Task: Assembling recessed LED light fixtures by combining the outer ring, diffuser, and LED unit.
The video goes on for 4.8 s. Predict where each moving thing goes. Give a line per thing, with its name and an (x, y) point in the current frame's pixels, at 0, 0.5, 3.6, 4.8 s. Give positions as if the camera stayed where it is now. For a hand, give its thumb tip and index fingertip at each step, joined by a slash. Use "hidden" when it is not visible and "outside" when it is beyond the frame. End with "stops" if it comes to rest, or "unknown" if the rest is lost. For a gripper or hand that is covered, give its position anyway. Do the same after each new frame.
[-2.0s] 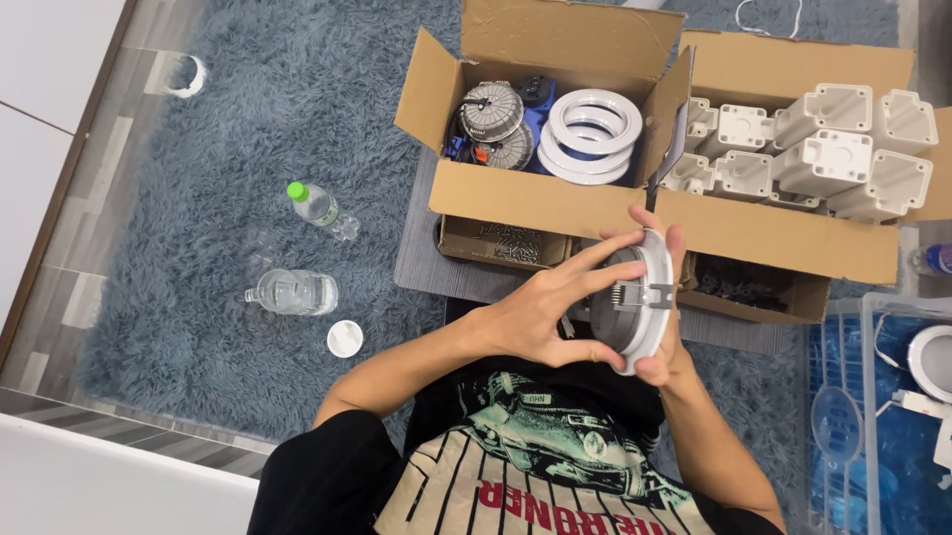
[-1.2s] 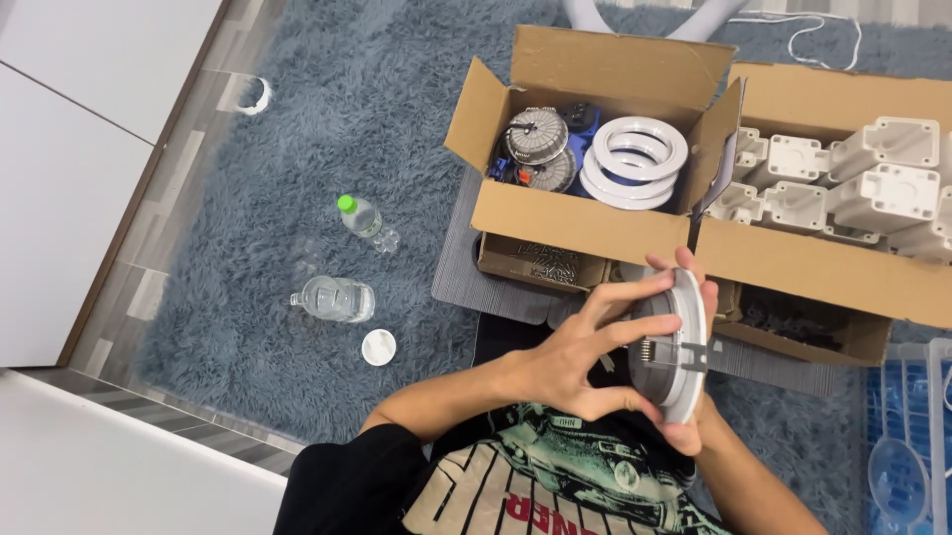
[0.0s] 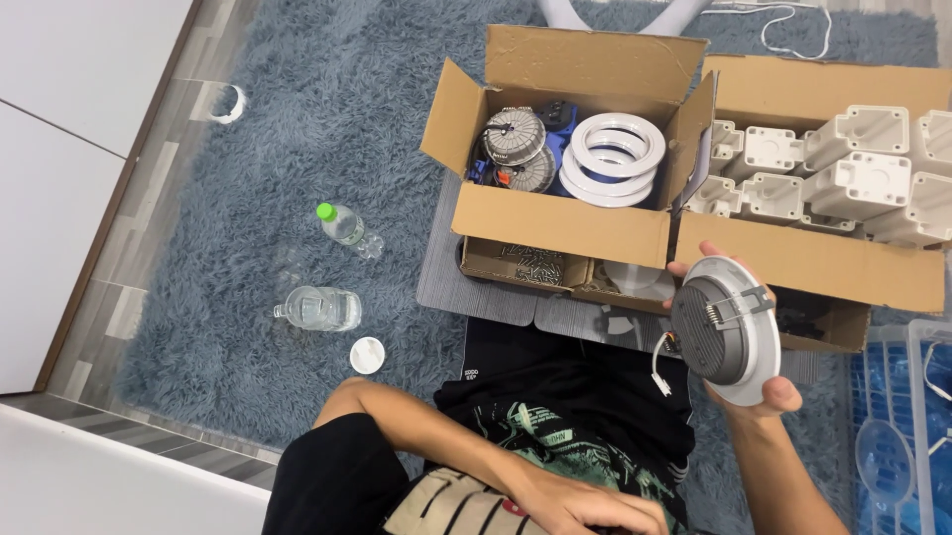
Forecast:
grey-backed downlight with white rim: (724, 330) outside (941, 389) (941, 389)
white outer ring: (617, 144) (617, 144) (617, 144) (648, 183)
left hand: outside outside (544, 441)/(532, 434) (629, 208)/(642, 195)
right hand: (774, 384)/(742, 266) outside (673, 465)/(704, 461) (657, 339)/(670, 307)

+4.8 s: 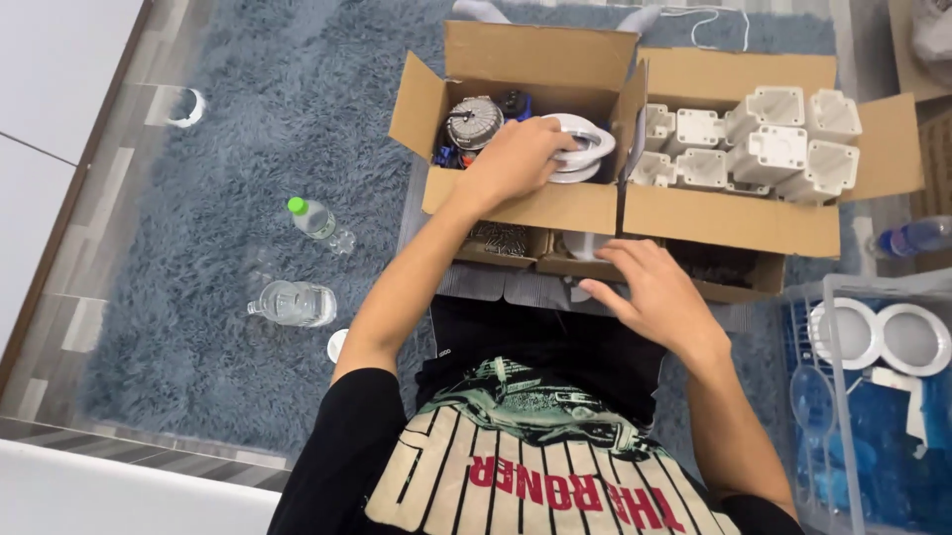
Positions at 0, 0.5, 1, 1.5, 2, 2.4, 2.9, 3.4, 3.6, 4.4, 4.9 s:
white outer ring: (576, 141) (542, 186) (538, 195) (545, 200) (561, 206) (564, 207) (565, 201) (552, 191) (550, 187) (545, 195) (550, 200)
frosted white diffuser disc: hidden hidden hidden (602, 245) (621, 217) (568, 201) (565, 200) (550, 188) (548, 184) (542, 193) (545, 206)
finned LED unit with orange clips: (474, 122) (474, 122) (474, 122) (474, 122) (474, 122) (474, 122) (474, 122) (474, 122) (474, 122) (505, 119) (558, 153)
left hand: (558, 165)/(569, 152) (526, 193)/(506, 135) (541, 244)/(518, 180) (538, 243)/(535, 219) (547, 248)/(548, 225) (560, 254)/(531, 201) (558, 247)/(531, 200) (541, 238)/(518, 186) (506, 177)/(491, 141) (549, 157)/(514, 71) (549, 170)/(541, 120)
right hand: (586, 287)/(598, 256) (558, 242)/(587, 249) (567, 250)/(588, 250) (631, 255)/(612, 241) (637, 215)/(654, 185) (582, 200)/(591, 182) (572, 201)/(584, 180) (560, 207)/(565, 201) (563, 214)/(567, 200) (547, 223)/(564, 164) (591, 194)/(611, 156)

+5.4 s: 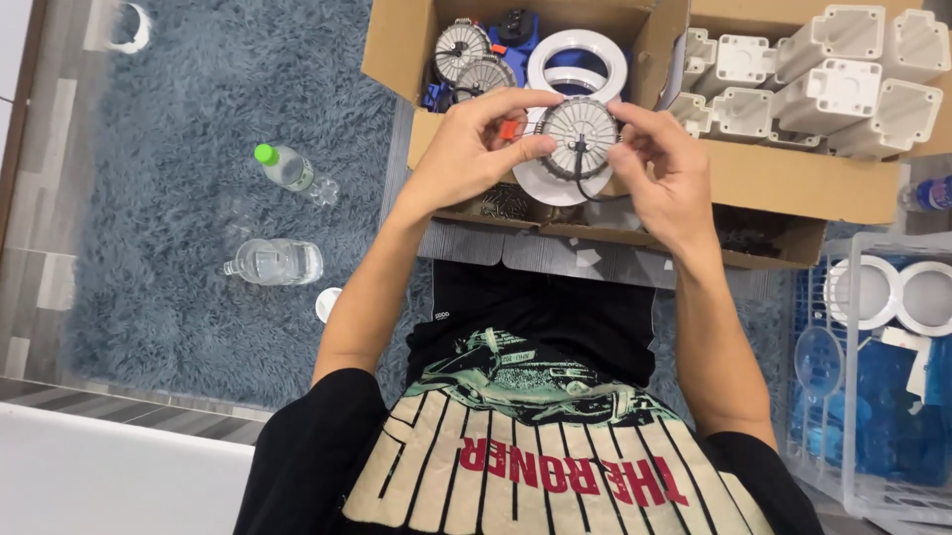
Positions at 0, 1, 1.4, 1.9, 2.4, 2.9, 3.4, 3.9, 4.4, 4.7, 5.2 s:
white outer ring: (565, 159) (565, 159) (566, 156) (577, 156) (630, 251) (630, 252) (658, 263) (643, 223) (614, 176) (608, 172) (596, 165)
frosted white diffuser disc: hidden hidden hidden hidden hidden hidden hidden (634, 223) (614, 176) (606, 171) (601, 160)
finned LED unit with orange clips: (579, 138) (564, 151) (565, 151) (571, 155) (594, 242) (598, 249) (610, 268) (584, 245) (563, 203) (551, 193) (532, 201)
left hand: (551, 149)/(559, 105) (542, 160)/(543, 126) (560, 182)/(584, 114) (564, 193)/(599, 113) (601, 294)/(625, 197) (600, 296)/(622, 212) (616, 321)/(635, 234) (603, 290)/(599, 199) (586, 242)/(569, 158) (576, 229)/(555, 146) (564, 238)/(532, 156)
right hand: (610, 155)/(610, 112) (581, 160)/(589, 129) (579, 159)/(588, 131) (582, 159)/(593, 125) (586, 318)/(651, 164) (588, 313)/(662, 156) (608, 342)/(697, 198) (689, 245)/(656, 144) (667, 176)/(646, 158) (636, 193)/(660, 147) (601, 223)/(657, 149)

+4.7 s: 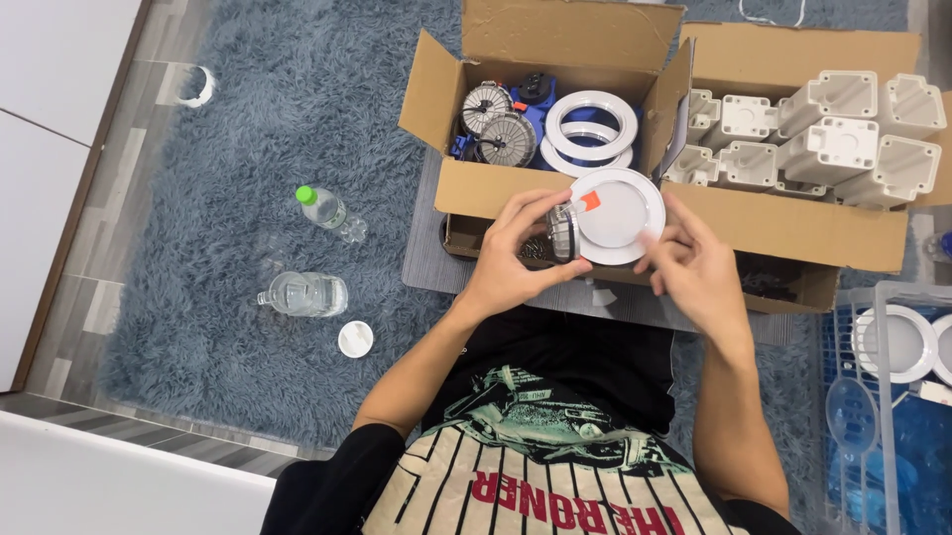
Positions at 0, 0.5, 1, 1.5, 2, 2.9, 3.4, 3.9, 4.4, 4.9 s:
white outer ring: (614, 215) (602, 209) (602, 209) (602, 209) (602, 209) (602, 209) (602, 209) (602, 209) (610, 219) (624, 235)
finned LED unit with orange clips: (562, 233) (544, 240) (566, 275) (595, 284) (604, 259) (605, 212) (604, 207) (607, 211) (609, 220) (615, 233)
left hand: (586, 267)/(566, 192) (574, 275)/(545, 200) (589, 305)/(559, 205) (583, 297)/(576, 239) (583, 283)/(582, 225) (587, 225)/(589, 186) (588, 226)/(588, 184) (594, 229)/(567, 193) (604, 251)/(630, 174) (620, 274)/(632, 194)
right hand: (645, 236)/(667, 194) (612, 263)/(663, 196) (593, 327)/(607, 266) (613, 305)/(628, 274) (637, 262)/(639, 229) (627, 210)/(631, 186) (622, 209)/(627, 182) (618, 214)/(625, 189) (621, 212)/(628, 193) (650, 248)/(691, 184)

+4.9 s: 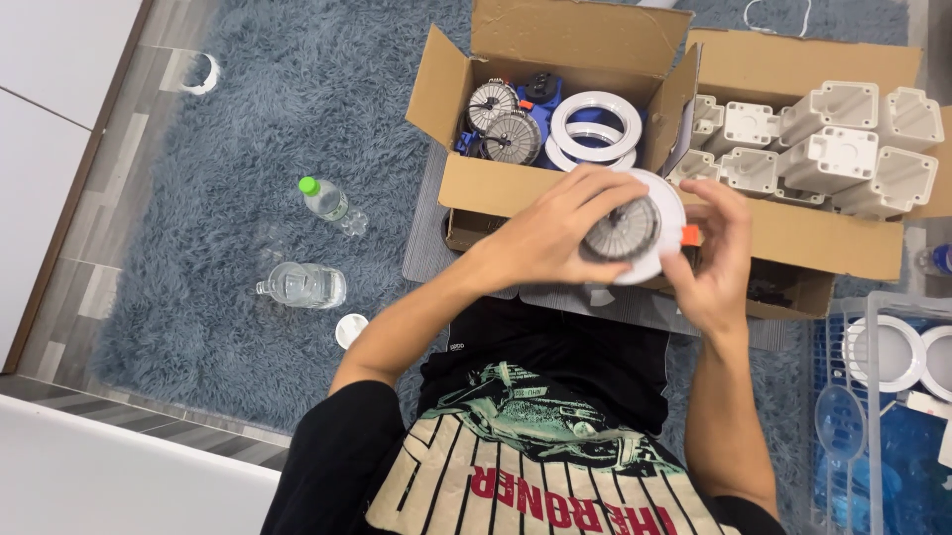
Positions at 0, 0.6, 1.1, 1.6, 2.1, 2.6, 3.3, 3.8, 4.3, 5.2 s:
white outer ring: (634, 226) (646, 296) (635, 311) (615, 316) (599, 320) (622, 340) (728, 333) outside outside (878, 357)
frosted white diffuser disc: hidden hidden hidden hidden hidden (623, 341) (727, 333) outside outside (878, 357)
finned LED unit with orange clips: (622, 227) (618, 288) (617, 298) (607, 308) (585, 309) (578, 340) hidden hidden hidden hidden
left hand: (625, 268)/(641, 189) (628, 344)/(644, 243) (625, 355)/(634, 253) (614, 350)/(623, 269) (594, 350)/(602, 267) (581, 364)/(584, 279) (569, 493)/(582, 474) (577, 452)/(581, 433) (584, 369)/(583, 359) (507, 163)/(500, 138)
right hand: (656, 243)/(699, 181) (615, 378)/(683, 217) (616, 384)/(677, 229) (598, 375)/(636, 256) (604, 404)/(629, 252) (659, 320)/(653, 285) (756, 322)/(756, 289) outside outside (926, 376)/(948, 378)

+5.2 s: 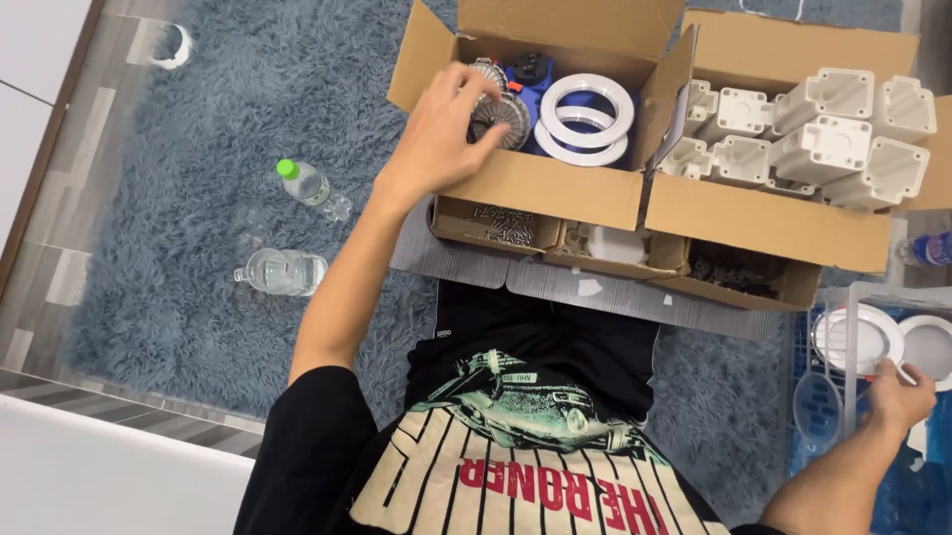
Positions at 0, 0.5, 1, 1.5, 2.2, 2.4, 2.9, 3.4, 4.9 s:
white outer ring: (588, 110) (588, 110) (588, 110) (596, 117) (560, 195) (556, 196) (575, 192) (576, 189) (584, 185)
frosted white diffuser disc: hidden hidden hidden hidden hidden hidden (623, 251) (640, 247) (586, 185)
left hand: (500, 131)/(494, 104) (515, 144)/(509, 94) unknown

